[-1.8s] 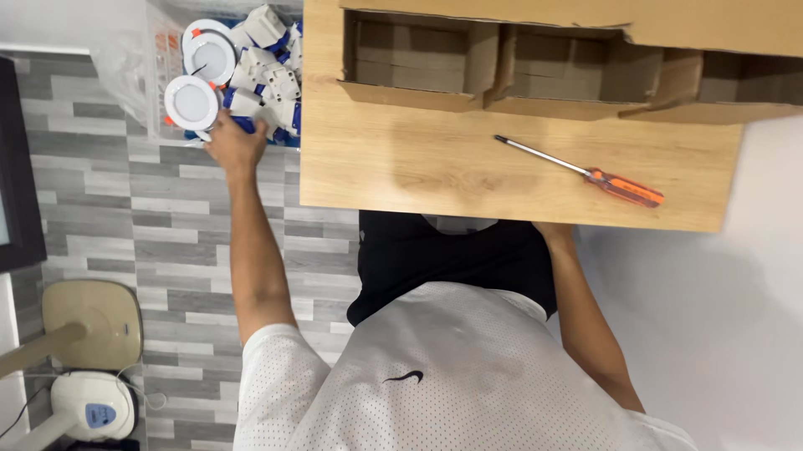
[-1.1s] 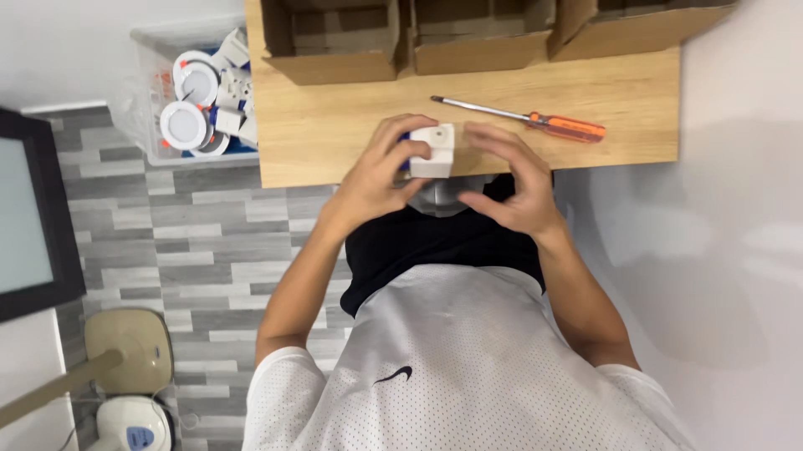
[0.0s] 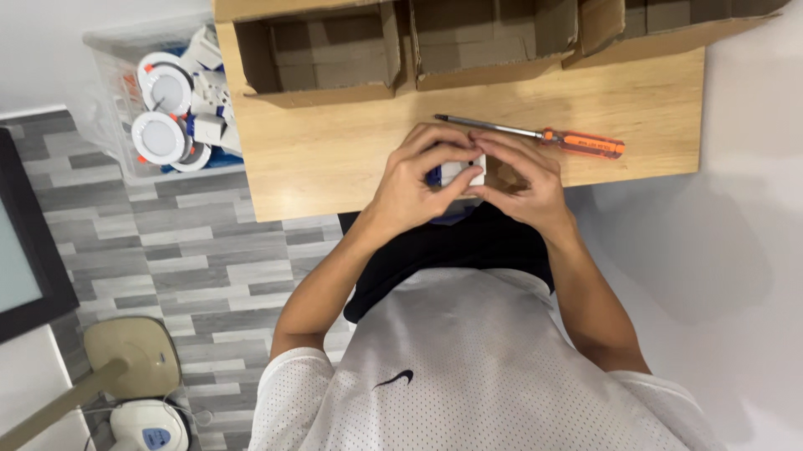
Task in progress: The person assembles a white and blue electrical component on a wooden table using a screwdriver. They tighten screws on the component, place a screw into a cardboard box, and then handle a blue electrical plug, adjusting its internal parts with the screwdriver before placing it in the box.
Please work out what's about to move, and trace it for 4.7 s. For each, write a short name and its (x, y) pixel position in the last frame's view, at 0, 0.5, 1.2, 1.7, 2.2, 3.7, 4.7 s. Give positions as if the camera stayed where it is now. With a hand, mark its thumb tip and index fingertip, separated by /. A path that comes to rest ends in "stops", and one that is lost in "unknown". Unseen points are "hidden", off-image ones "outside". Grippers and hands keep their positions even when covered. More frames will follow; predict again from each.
small white threaded cap: (473, 163) hidden hidden hidden hidden (474, 115) hidden
left hand: (480, 169)/(480, 154) (475, 182)/(491, 168) (483, 170)/(493, 172) (474, 170)/(488, 172) (482, 178)/(492, 172) (491, 120)/(481, 104) (451, 191)/(477, 190)
right hand: (461, 183)/(475, 142) (465, 186)/(479, 144) (467, 183)/(482, 141) (464, 184)/(480, 138) (463, 183)/(479, 138) (461, 188)/(476, 141) (561, 156)/(586, 124)

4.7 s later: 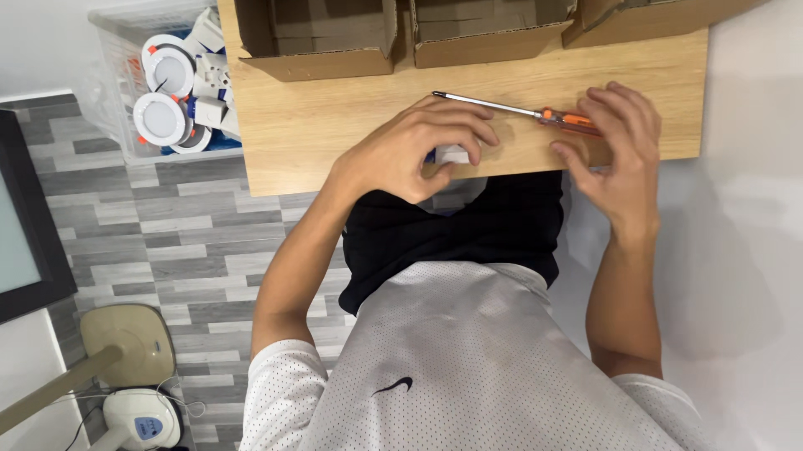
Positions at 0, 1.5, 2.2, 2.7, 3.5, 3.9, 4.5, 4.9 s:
white and blue electrical socket: (449, 152) (436, 138) stops
orange-handled screwdriver: (537, 114) (568, 165) (560, 173) stops
left hand: (443, 168)/(469, 167) (458, 160)/(438, 122) stops
right hand: (556, 138)/(582, 104) (628, 176)/(636, 162) (614, 172)/(606, 170) (609, 191)/(611, 162) (613, 168)/(595, 172) (599, 188)/(605, 176) (610, 179)/(607, 170) (616, 168)/(605, 158)

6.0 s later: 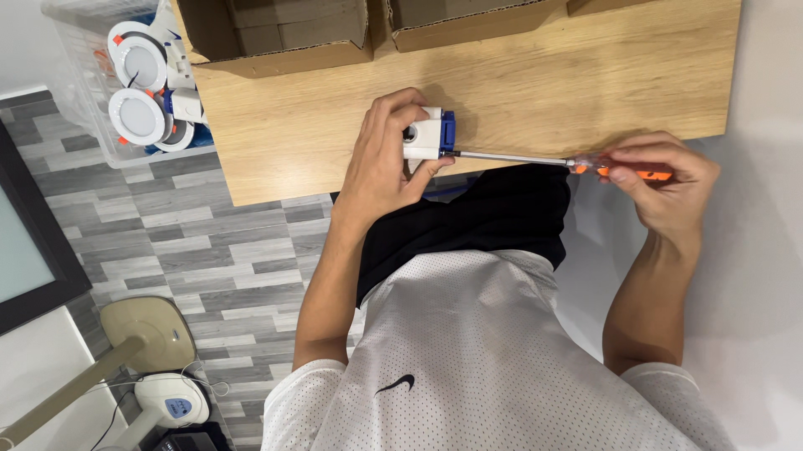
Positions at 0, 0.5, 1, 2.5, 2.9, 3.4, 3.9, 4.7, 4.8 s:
orange-handled screwdriver: (566, 162) (566, 162) (568, 162) (570, 167) (570, 164) (570, 161) (570, 162) (592, 152) (591, 150)
small metal screw: hidden hidden hidden (445, 153) (445, 153) (446, 153) (445, 151) (304, 2) outside
left hand: (453, 156)/(423, 115) (453, 156)/(423, 115) (454, 157)/(424, 116) (453, 154)/(423, 114) (452, 154)/(423, 113) (443, 159)/(426, 116) (447, 154)/(422, 113) (314, 6)/(283, 10) outside/(266, 5)
right hand: (609, 169)/(616, 156) (625, 151)/(610, 137) (601, 179)/(619, 166) (610, 179)/(624, 164) (601, 204)/(626, 149) (608, 175)/(625, 164) (603, 185)/(621, 180) (619, 178)/(643, 173) (621, 178)/(643, 173)

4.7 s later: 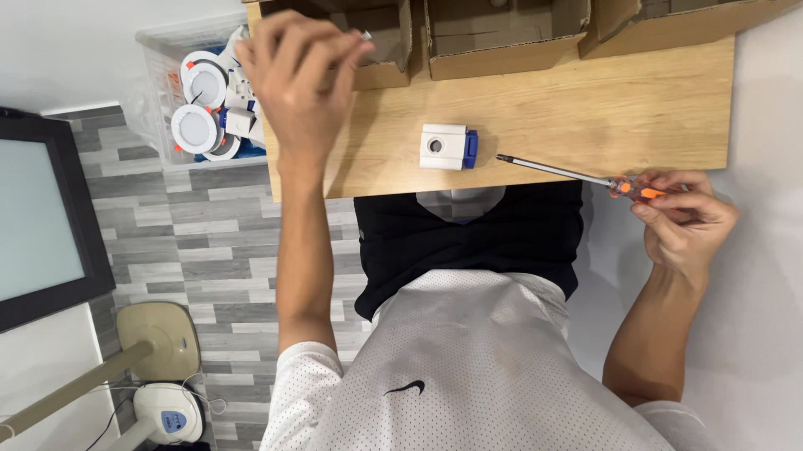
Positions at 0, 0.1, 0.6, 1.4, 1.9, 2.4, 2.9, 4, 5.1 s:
white and blue electrical socket: (448, 147) (448, 147) (450, 147) (461, 147) stops
orange-handled screwdriver: (607, 183) (606, 181) (619, 172) (602, 175) (594, 177) stops
small metal screw: (366, 35) (356, 21) (364, 53) stops
left hand: (375, 38)/(351, 39) (365, 18)/(339, 34) (479, 176)/(459, 114) (481, 171)/(471, 149) (477, 171)/(473, 149) (487, 180)/(486, 142) stops
right hand: (633, 208)/(656, 205) (635, 209)/(656, 205) (653, 205)/(677, 188) (662, 185)/(670, 178) (650, 185)/(659, 177) (645, 176)/(641, 184) (623, 202)/(642, 189) (636, 185)/(633, 177) (647, 201)/(637, 170)

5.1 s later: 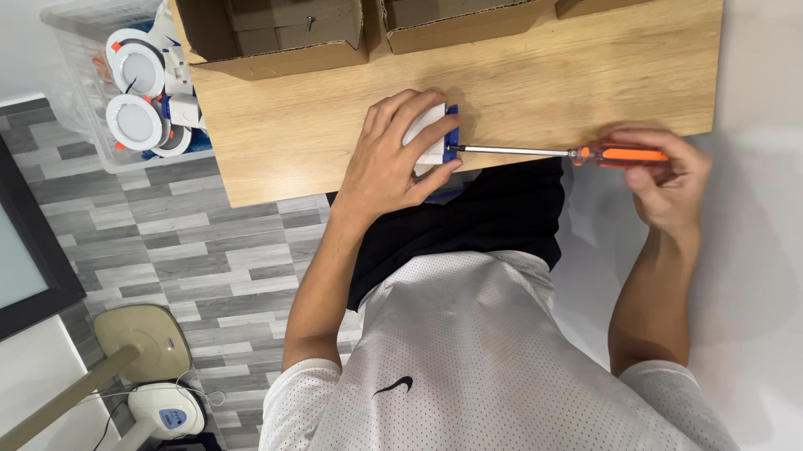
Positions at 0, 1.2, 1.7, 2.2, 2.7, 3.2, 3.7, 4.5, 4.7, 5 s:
orange-handled screwdriver: (568, 153) (563, 157) (563, 157) (571, 156) (570, 157) (571, 155) (572, 155) (611, 139) (610, 129) (610, 127)
small metal screw: hidden (454, 147) (454, 147) (454, 147) (454, 147) (454, 148) (450, 148) (341, 49) outside (289, 30)
left hand: (460, 159)/(456, 122) (466, 157)/(463, 116) (465, 157)/(462, 117) (463, 157)/(458, 119) (450, 149)/(458, 118) (451, 147)/(460, 120) (452, 145)/(460, 124) (340, 52)/(330, 58) outside/(282, 14) (408, 100)/(394, 89)
right hand: (629, 172)/(618, 137) (614, 160)/(621, 147) (629, 143)/(609, 147) (613, 173)/(631, 161) (618, 158)/(626, 151) (633, 143)/(622, 145) (616, 171)/(628, 162) (657, 162)/(668, 156) (653, 165)/(668, 148) (665, 152)/(675, 141)

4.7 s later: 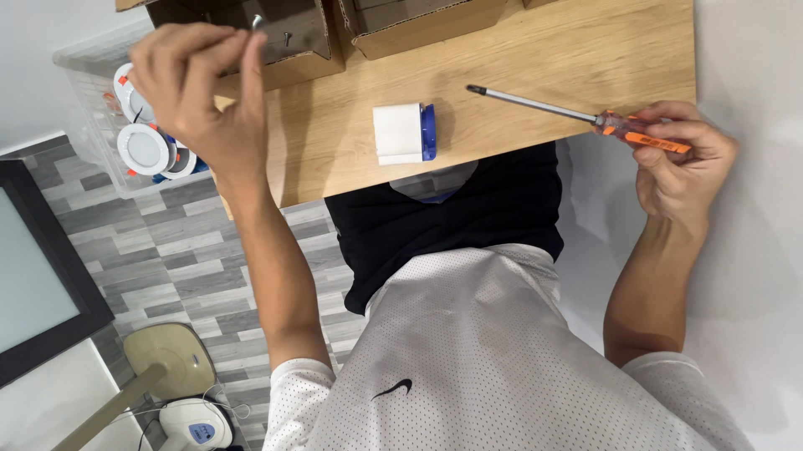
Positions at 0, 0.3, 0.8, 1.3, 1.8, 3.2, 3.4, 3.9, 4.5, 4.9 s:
white and blue electrical socket: (404, 134) (404, 134) (410, 135) (409, 146) stops
orange-handled screwdriver: (593, 119) (592, 117) (590, 134) (574, 152) (566, 154) (555, 162) stops
small metal screw: (256, 21) (260, 55) stops
left hand: (259, 24)/(246, 42) (376, 110)/(362, 101) (448, 158)/(419, 111) (448, 169)/(425, 149) (444, 167)/(432, 143) (439, 166)/(438, 145) stops
right hand: (639, 152)/(654, 133) (650, 137)/(660, 125) (676, 136)/(670, 126) (658, 153)/(652, 136) (646, 154)/(643, 138) (608, 146)/(600, 146) (604, 163)/(609, 148) (609, 140)/(597, 142) (609, 166)/(608, 143) (604, 163)/(616, 148)

